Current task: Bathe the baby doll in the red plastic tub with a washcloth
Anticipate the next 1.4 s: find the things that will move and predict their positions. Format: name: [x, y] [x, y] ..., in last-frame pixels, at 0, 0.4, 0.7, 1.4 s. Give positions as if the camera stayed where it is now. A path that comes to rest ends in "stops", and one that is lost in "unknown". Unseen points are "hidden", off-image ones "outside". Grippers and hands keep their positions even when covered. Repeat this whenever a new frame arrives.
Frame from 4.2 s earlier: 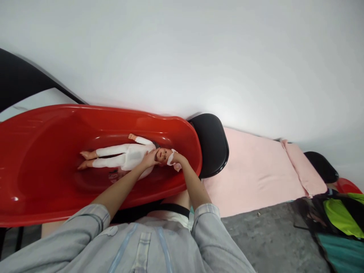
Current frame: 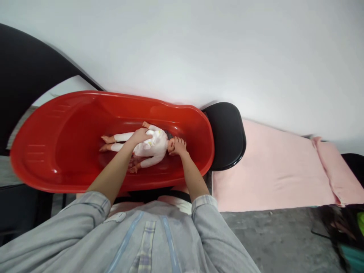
small white washcloth: hidden [165, 138] [166, 139] [164, 147]

